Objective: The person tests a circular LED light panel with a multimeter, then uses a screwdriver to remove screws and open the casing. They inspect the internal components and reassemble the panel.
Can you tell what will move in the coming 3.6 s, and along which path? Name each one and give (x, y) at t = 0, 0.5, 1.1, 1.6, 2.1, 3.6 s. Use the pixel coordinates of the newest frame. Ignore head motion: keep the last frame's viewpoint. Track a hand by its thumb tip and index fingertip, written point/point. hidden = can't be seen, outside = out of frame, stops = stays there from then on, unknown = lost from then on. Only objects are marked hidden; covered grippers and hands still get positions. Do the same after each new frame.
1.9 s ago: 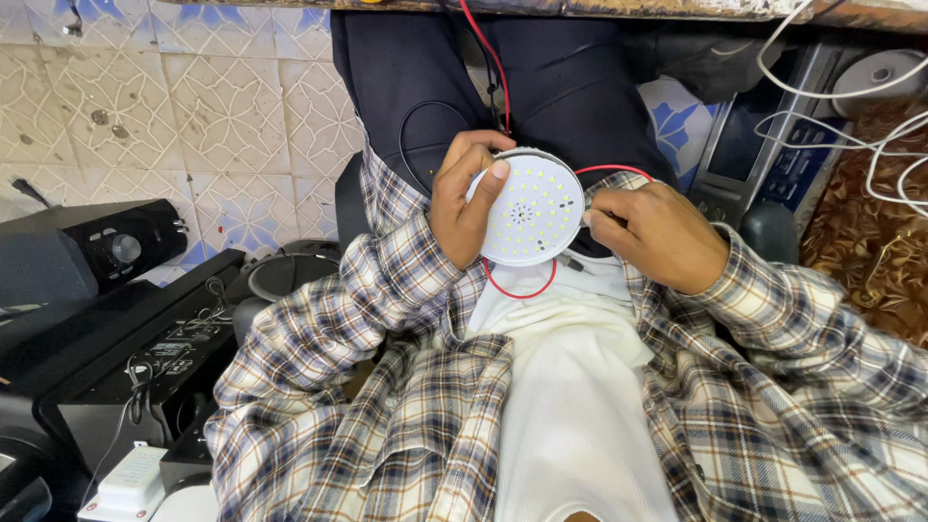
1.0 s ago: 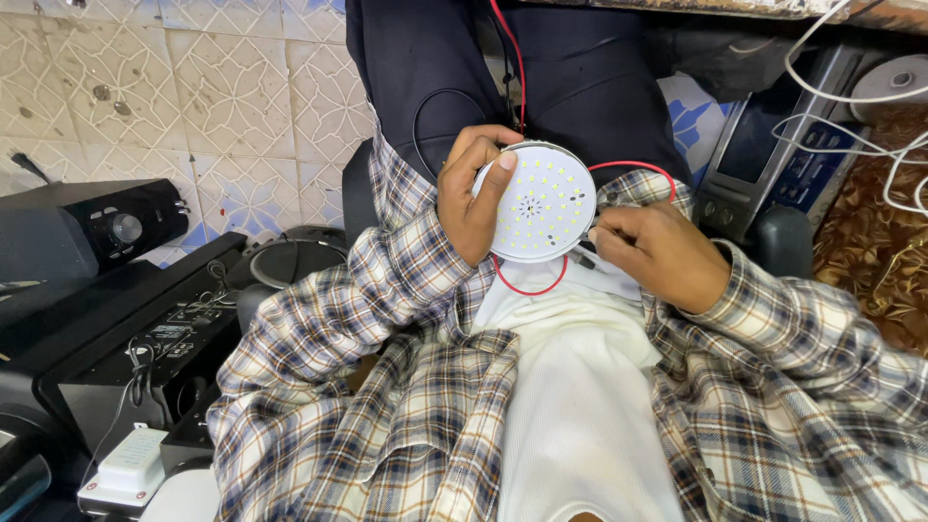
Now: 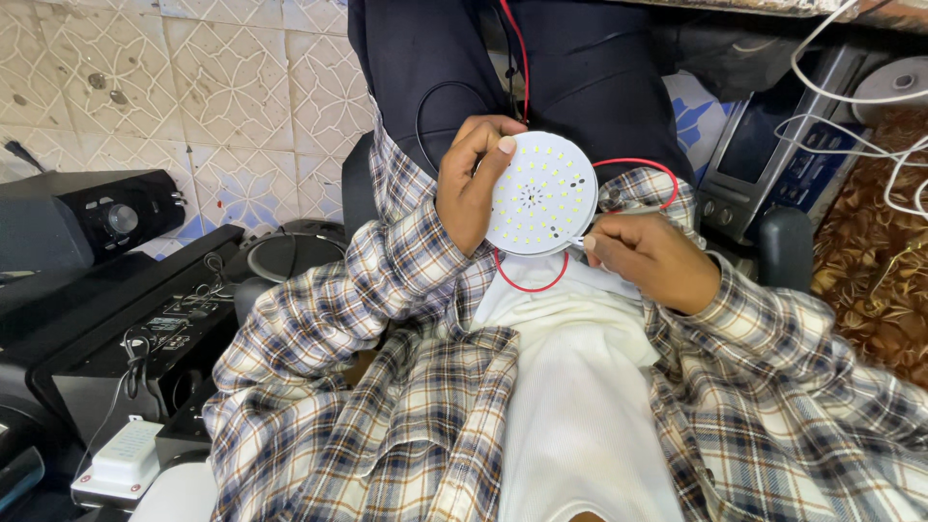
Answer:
round white LED board: (536, 193) (534, 190) (539, 184) (563, 132) (562, 116) (567, 98)
white round lamp casing: (534, 200) (533, 199) (536, 198) (538, 200) (538, 185) (535, 177)
small metal pry blade: (577, 241) (572, 248) (568, 248) (598, 183) (602, 142) (640, 126)
left hand: (506, 138)/(503, 173) (502, 134)/(496, 168) (500, 134)/(494, 165) (505, 123)/(514, 128) (504, 126)/(510, 126) (515, 130)/(538, 109)
right hand: (588, 240)/(587, 262) (586, 249)/(593, 279) (580, 246)/(581, 273) (605, 185)/(594, 207) (618, 141)/(603, 158) (660, 125)/(650, 154)

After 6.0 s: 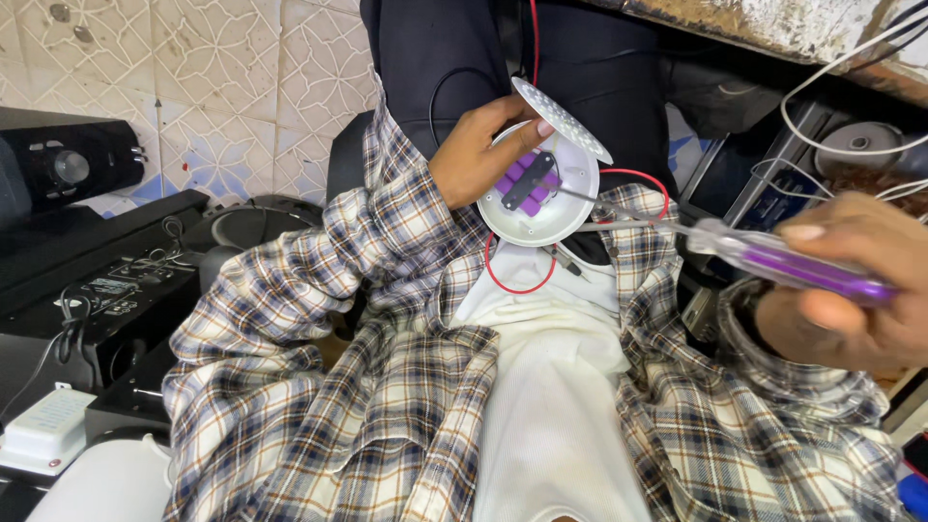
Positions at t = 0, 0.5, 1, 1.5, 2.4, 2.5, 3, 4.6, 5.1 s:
white round lamp casing: (538, 187) (535, 188) (539, 190) (540, 194) (539, 193) (538, 193) (543, 192) (557, 192) (553, 185)
purple-handled screwdriver: (725, 242) (633, 222) (629, 230) (584, 251) (553, 246) (554, 250) (577, 244) (733, 210) (792, 209)
left hand: (547, 123)/(551, 122) (544, 121)/(552, 124) (548, 128)/(556, 132) (557, 134)/(560, 141) (556, 143)/(540, 142) (548, 146)/(537, 125) (511, 185)/(504, 136) (518, 209)/(523, 193) outside
right hand: (820, 313)/(799, 242) (688, 253)/(688, 205) (677, 269)/(686, 212) (578, 274)/(621, 254) (578, 292)/(569, 239) (563, 301)/(567, 249) (594, 277)/(562, 263) (805, 235)/(776, 229) unknown

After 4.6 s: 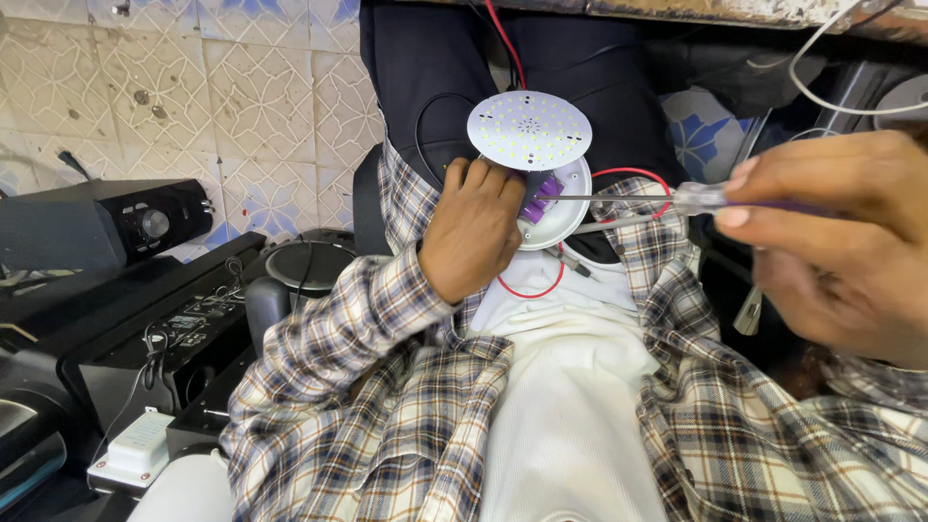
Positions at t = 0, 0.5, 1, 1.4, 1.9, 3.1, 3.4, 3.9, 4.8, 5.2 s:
purple-handled screwdriver: (693, 199) (768, 189) (835, 180) (732, 207) (626, 170) (569, 190) (578, 181) (592, 177) (621, 160) (650, 177)
left hand: (510, 220)/(511, 204) outside (502, 2)/outside (525, 195)/(503, 208) (523, 198)/(528, 185) (528, 203)/(529, 193) (529, 209)/(529, 205) (513, 203)/(519, 211) (512, 195)/(523, 193) (518, 187)/(528, 185)

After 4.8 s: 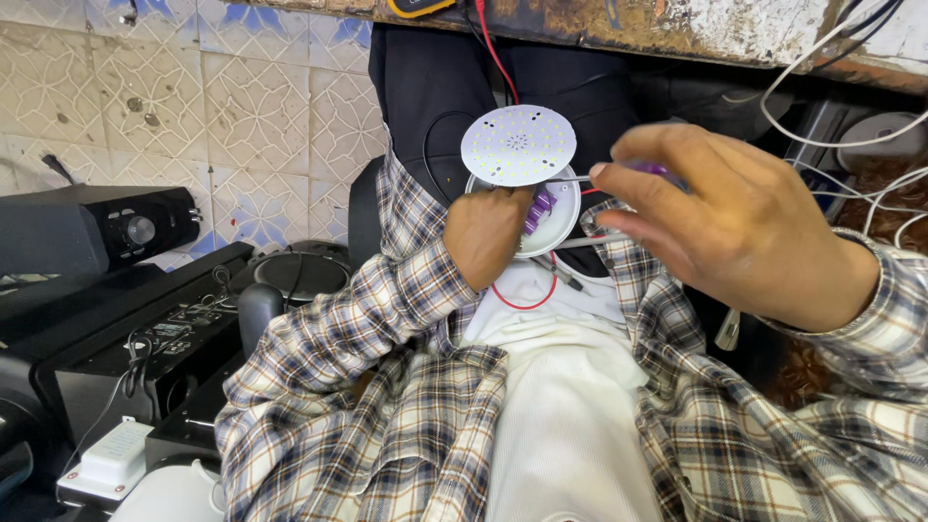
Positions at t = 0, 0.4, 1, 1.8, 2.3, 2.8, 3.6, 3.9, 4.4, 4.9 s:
round white LED board: (518, 145) (518, 145) (518, 145) (518, 145) (518, 145) (525, 141) (534, 129) (524, 137) stops
white round lamp casing: (536, 209) (541, 209) (557, 210) (557, 210) (557, 210) (557, 210) (534, 195) (542, 201) stops
black battery bracket: (544, 202) (544, 202) (544, 202) (544, 202) (544, 202) (544, 202) (513, 209) (508, 209) (607, 59) hidden
purple-handled screwdriver: (616, 174) (641, 190) (690, 209) (773, 20) outside outside (711, 25) stops
left hand: (507, 209)/(518, 208) (513, 202)/(523, 200) (538, 213)/(535, 211) outside (518, 65)/(530, 54) (553, 217)/(528, 190) (516, 138)/(492, 124) (495, 142)/(460, 156) (514, 206)/(518, 206) (524, 196)/(530, 186)
right hand: (605, 207)/(604, 172) (685, 193)/(652, 190) (755, 212)/(747, 208) (780, 48)/(809, 71) (707, 39)/(713, 2) (686, 44)/(694, 19) (534, 206)/(524, 192) (531, 210)/(528, 205) (631, 59)/(630, 59) (636, 11)/(658, 37)

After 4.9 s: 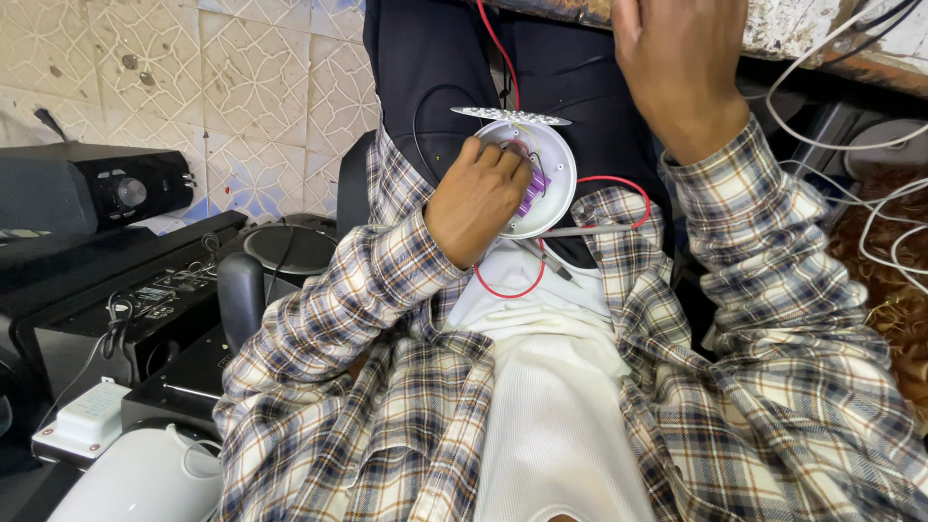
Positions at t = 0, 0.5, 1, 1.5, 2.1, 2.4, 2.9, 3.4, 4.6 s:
round white LED board: (510, 116) (510, 116) (516, 125) (514, 129) (538, 130) stops
purple battery pack: (528, 180) (529, 186) (525, 194) (522, 200) (526, 213) (523, 218) (528, 221) stops
left hand: (509, 179)/(517, 170) (519, 179)/(523, 162) (507, 178)/(534, 136) (505, 224)/(518, 167) (506, 231)/(524, 177) (513, 238)/(533, 168) (507, 223)/(485, 203) (518, 238)/(488, 209) (517, 222)/(511, 199)
right hand: outside/(656, 19) (603, 83)/(600, 75) (567, 157)/(566, 146) (560, 185)/(552, 172) (541, 214)/(542, 192) (549, 232)/(535, 198) (554, 228)/(541, 190) (551, 224)/(538, 188) (530, 235)/(523, 200)

